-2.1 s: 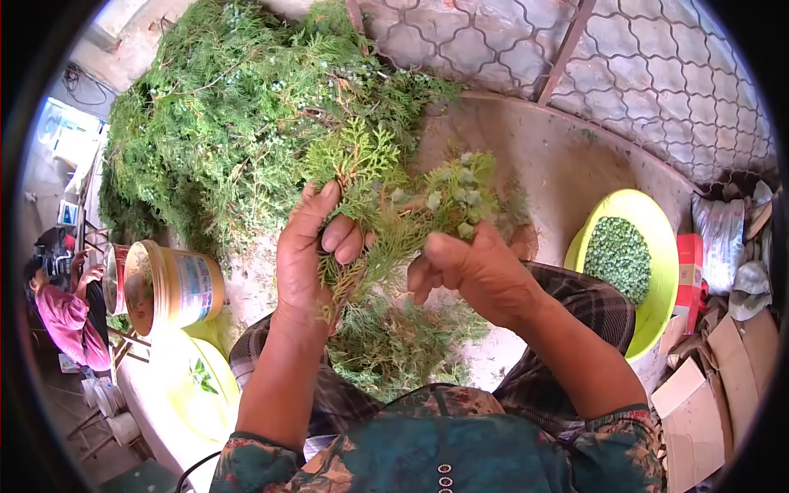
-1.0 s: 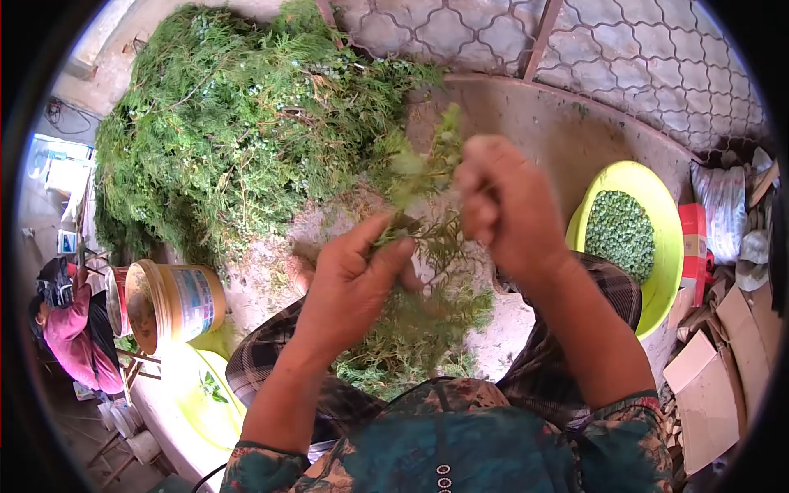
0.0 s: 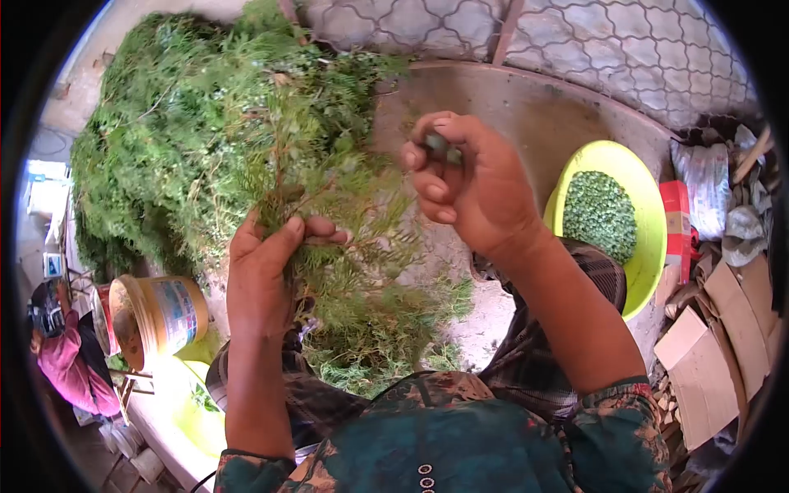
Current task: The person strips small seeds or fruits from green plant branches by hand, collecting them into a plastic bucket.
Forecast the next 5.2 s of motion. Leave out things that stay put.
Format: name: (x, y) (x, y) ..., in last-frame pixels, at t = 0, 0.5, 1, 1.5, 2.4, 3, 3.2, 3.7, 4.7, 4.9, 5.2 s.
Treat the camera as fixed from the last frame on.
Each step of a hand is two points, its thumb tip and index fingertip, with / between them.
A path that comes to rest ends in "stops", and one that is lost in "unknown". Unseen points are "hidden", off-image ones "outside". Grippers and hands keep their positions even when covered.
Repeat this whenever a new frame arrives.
large green cypress branch: (327, 222) (292, 222) (305, 221) (317, 223) (280, 217) (259, 215) (265, 208) (310, 215) (339, 272) (325, 275) (344, 282)
handful of green seeds: (440, 148) (475, 125) (509, 103) (490, 133) (450, 196) (439, 203) (435, 206) (454, 170) (471, 166) (473, 166) hidden
left hand: (300, 221)/(307, 195) (265, 216)/(280, 204) (276, 220)/(294, 204) (292, 233)/(311, 211) (238, 208)/(250, 197) (221, 205)/(233, 204) (218, 204)/(229, 205) (254, 193)/(281, 202) (315, 255)/(321, 270) (303, 257)/(309, 266) (326, 268)/(332, 260)
right hand: (442, 116)/(431, 134) (411, 140)/(405, 152) (505, 62)/(493, 87) (359, 240)/(344, 206) (435, 127)/(438, 170) (352, 224)/(346, 196) (392, 168)/(382, 155) (446, 105)/(420, 130) (393, 203)/(406, 182) (434, 142)/(439, 152) (384, 189)/(374, 226)

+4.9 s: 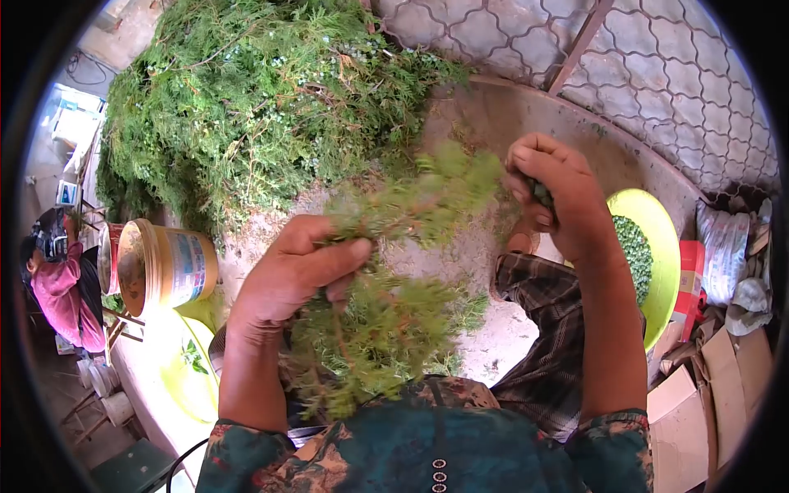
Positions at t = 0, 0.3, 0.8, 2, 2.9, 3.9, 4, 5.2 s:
large green cypress branch: (385, 265) (402, 275) (396, 302) (395, 309) (396, 238) (402, 248) (405, 244) (351, 251)
handful of green seeds: (540, 194) hidden hidden hidden (490, 193) hidden hidden hidden
left hand: (367, 243)/(369, 252) (392, 258)/(394, 251) (396, 286)/(404, 283) (401, 276)/(383, 299) (369, 224)/(361, 236) (374, 216)/(378, 228) (378, 219)/(383, 237) (332, 233)/(341, 232)
right hand: (511, 163)/(511, 173) (456, 195)/(436, 228) (428, 225)/(418, 269) (442, 220)/(439, 227) (450, 189)/(458, 179) (565, 208)/(560, 188) (429, 235)/(440, 162) (558, 129)/(552, 134)

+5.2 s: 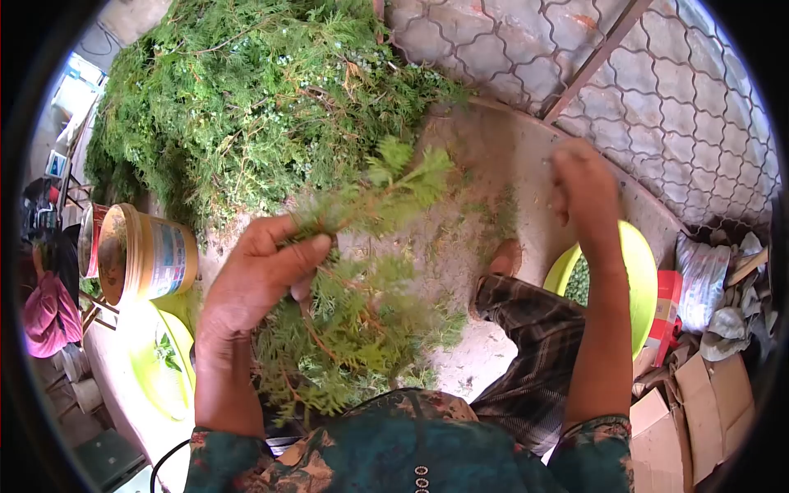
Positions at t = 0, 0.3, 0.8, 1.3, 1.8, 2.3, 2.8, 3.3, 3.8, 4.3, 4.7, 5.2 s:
large green cypress branch: (351, 265) (382, 267) (375, 258) (267, 194) (351, 222) (355, 229) (363, 243) (390, 273) (390, 337) hidden hidden hidden
handful of green seeds: hidden (524, 227) (569, 179) (558, 179) (606, 245) (454, 254) (518, 224) (579, 194) (701, 241) hidden hidden hidden
left hand: (339, 247)/(346, 246) (360, 246)/(367, 260) (351, 228)/(358, 237) (284, 191)/(314, 190) (357, 223)/(382, 228) (360, 230)/(384, 260) (381, 235)/(397, 264) (385, 268)/(383, 264) (365, 306)/(367, 305) (409, 247)/(411, 239) (410, 240)/(409, 237) (419, 213)/(416, 217)
right hand: (559, 166)/(552, 168) (529, 184)/(508, 196) (571, 149)/(557, 144) (569, 140)/(549, 154) (604, 185)/(589, 201) (427, 245)/(427, 230) (407, 252)/(400, 236) (598, 162)/(560, 150) (708, 217)/(701, 213) (538, 208)/(534, 204) (546, 201)/(552, 198) (545, 162)/(544, 157)

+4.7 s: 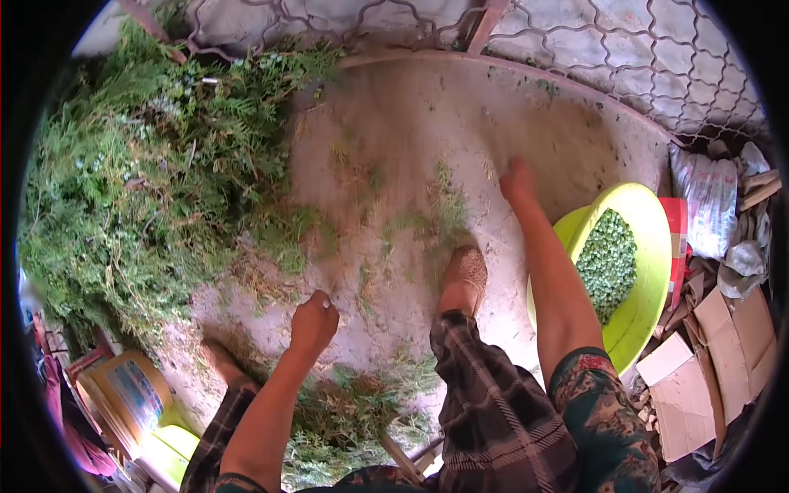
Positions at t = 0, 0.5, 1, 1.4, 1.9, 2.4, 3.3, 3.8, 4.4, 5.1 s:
cypress sprig with seeds: hidden hidden (277, 234) (277, 234) (273, 248) (316, 254) (358, 265) (364, 284) stops
handful of green seeds: hidden hidden (391, 234) (395, 265) (393, 267) (388, 261) (375, 247) hidden hidden hidden
left hand: (329, 309)/(327, 303) (320, 280)/(321, 282) (346, 254)/(344, 244) (290, 252)/(279, 254) (267, 258)/(270, 252) (311, 252)/(316, 259) (367, 281)/(367, 265) (352, 290)/(355, 286) (339, 292)/(342, 284) (335, 291)/(342, 288)
right hand: (505, 167)/(511, 159) (487, 112)/(485, 105) (398, 212)/(385, 223) (387, 246)/(387, 261) (384, 248)/(382, 262) (354, 246)/(351, 224) (352, 269)/(363, 233) (401, 233)/(396, 224) (398, 246)/(371, 241) (385, 266)/(365, 258)

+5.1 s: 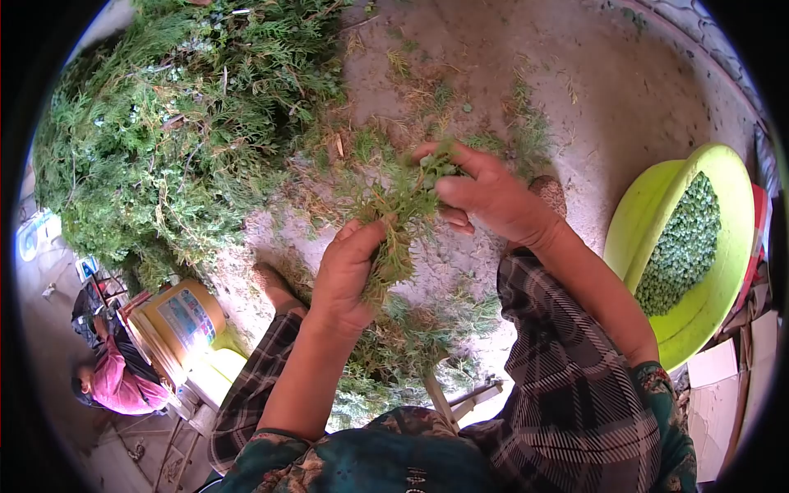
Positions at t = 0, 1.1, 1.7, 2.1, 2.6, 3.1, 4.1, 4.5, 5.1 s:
cypress sprig with seeds: (404, 207) (409, 209) (406, 222) (414, 253) hidden hidden hidden hidden hidden
tiny cypress twig: hidden hidden hidden hidden hidden hidden (455, 290) (443, 254) (436, 269)
handful of green seeds: hidden hidden hidden (518, 167) (634, 138) (503, 187) (481, 216) (473, 226) hidden
left hand: (379, 214)/(389, 211) (390, 223)/(397, 221) (396, 234)/(395, 234) (408, 271)/(412, 266) (383, 161)/(379, 151) (391, 179)/(386, 175) (451, 295)/(449, 290) (441, 254)/(437, 258) (445, 270)/(445, 279)
right hand: (439, 186)/(417, 176) (443, 180)/(418, 184) (442, 191)/(425, 186) (518, 132)/(504, 133) (650, 119)/(617, 104) (500, 145)/(494, 167) (462, 199)/(467, 208) (446, 245)/(452, 240) (456, 210)/(457, 216)

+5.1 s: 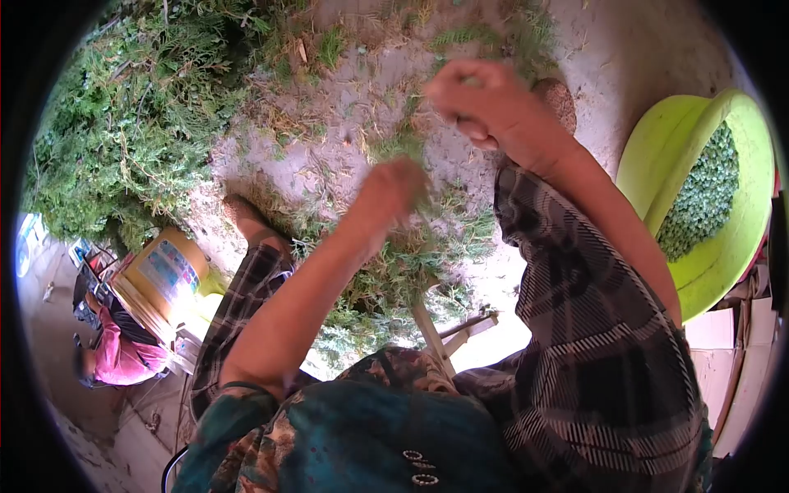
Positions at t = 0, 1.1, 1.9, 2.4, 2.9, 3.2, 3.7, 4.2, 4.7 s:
left hand: (428, 179)/(428, 191) (360, 51)/(354, 40) (432, 68)/(431, 57) (461, 61)/(456, 59) (454, 58)/(449, 60) (444, 16)/outside (449, 52)/(448, 30) (299, 2)/outside (366, 37)/(367, 23)
right hand: (437, 95)/(439, 106) (505, 54)/(490, 66) unknown

